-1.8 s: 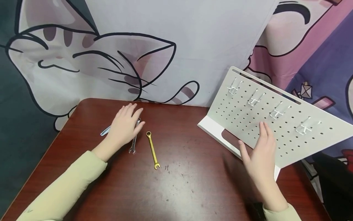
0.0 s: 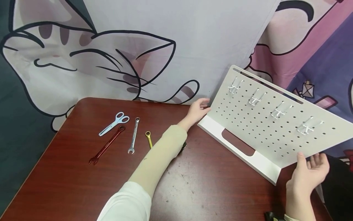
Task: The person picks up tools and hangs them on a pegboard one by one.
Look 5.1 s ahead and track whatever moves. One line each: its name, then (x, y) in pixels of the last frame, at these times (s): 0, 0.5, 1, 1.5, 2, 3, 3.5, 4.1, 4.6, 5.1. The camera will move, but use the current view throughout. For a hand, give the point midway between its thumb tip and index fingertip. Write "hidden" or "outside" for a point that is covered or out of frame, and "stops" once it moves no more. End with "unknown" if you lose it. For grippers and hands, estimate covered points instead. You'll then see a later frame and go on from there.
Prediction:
white pegboard stand: (267, 121) (268, 121) (267, 121) (255, 116) (235, 109) (206, 102) (197, 100) (192, 99) stops
left hand: (210, 103) (217, 102) (217, 102) (206, 100) (191, 99) (164, 101) (153, 104) (148, 104) stops
right hand: (317, 155) (302, 148) (299, 147) (286, 139) (270, 128) (244, 111) (234, 106) (230, 105) (240, 100) (252, 76)

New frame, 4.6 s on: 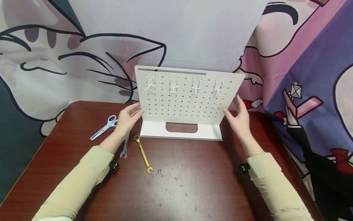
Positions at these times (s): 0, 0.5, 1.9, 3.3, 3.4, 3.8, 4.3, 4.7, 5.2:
light blue scissors: (106, 126) (106, 126) (106, 126) (107, 126) (107, 126) (107, 126) (107, 126) (106, 122) (119, 114)
left hand: (140, 107) (140, 106) (118, 114) (100, 130) (101, 130) (100, 131) (98, 134) (101, 129) (116, 122)
right hand: (231, 101) (242, 78) (227, 77) stops

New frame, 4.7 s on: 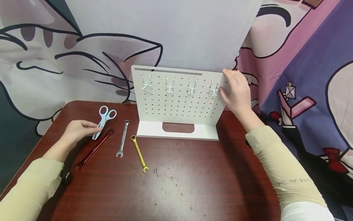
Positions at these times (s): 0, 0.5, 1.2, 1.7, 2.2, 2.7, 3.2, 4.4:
light blue scissors: (103, 122) (116, 113) (133, 101) (138, 100) (142, 98) (147, 96) stops
left hand: (97, 128) (112, 121) (130, 111) (135, 107) (142, 107) (136, 110) (118, 123) (96, 147)

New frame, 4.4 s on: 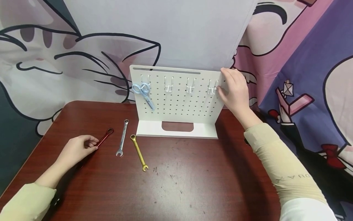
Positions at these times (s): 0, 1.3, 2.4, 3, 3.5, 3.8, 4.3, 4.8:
red wrench: (96, 147) (97, 146) (123, 124) (145, 118) (156, 111) (158, 109) (163, 106) (166, 103)
left hand: (96, 146) (95, 145) (122, 124) (144, 118) (155, 111) (157, 108) (162, 105) (165, 103)

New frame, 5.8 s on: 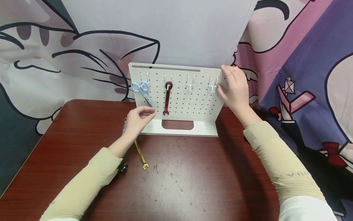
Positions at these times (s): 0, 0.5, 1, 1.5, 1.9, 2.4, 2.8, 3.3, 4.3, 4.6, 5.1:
silver wrench: (124, 133) (124, 133) (124, 133) (124, 136) (124, 135) (123, 136) (122, 135) (121, 135) (135, 124) (148, 124) (167, 118)
left hand: (153, 112) (135, 124) (124, 133) (121, 137) (122, 136) (121, 136) (119, 136) (120, 138) (133, 127) (145, 127) (164, 121)

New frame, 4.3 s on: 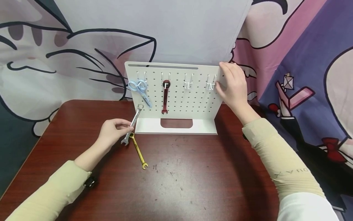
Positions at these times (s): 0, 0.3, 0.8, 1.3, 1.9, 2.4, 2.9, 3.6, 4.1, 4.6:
silver wrench: (132, 125) (145, 124) (165, 117) (178, 110) (182, 106) (183, 102) (185, 101) (185, 97) stops
left hand: (131, 127) (143, 127) (163, 120) (176, 113) (181, 108) (182, 105) (183, 104) (173, 111) (157, 124) (143, 139)

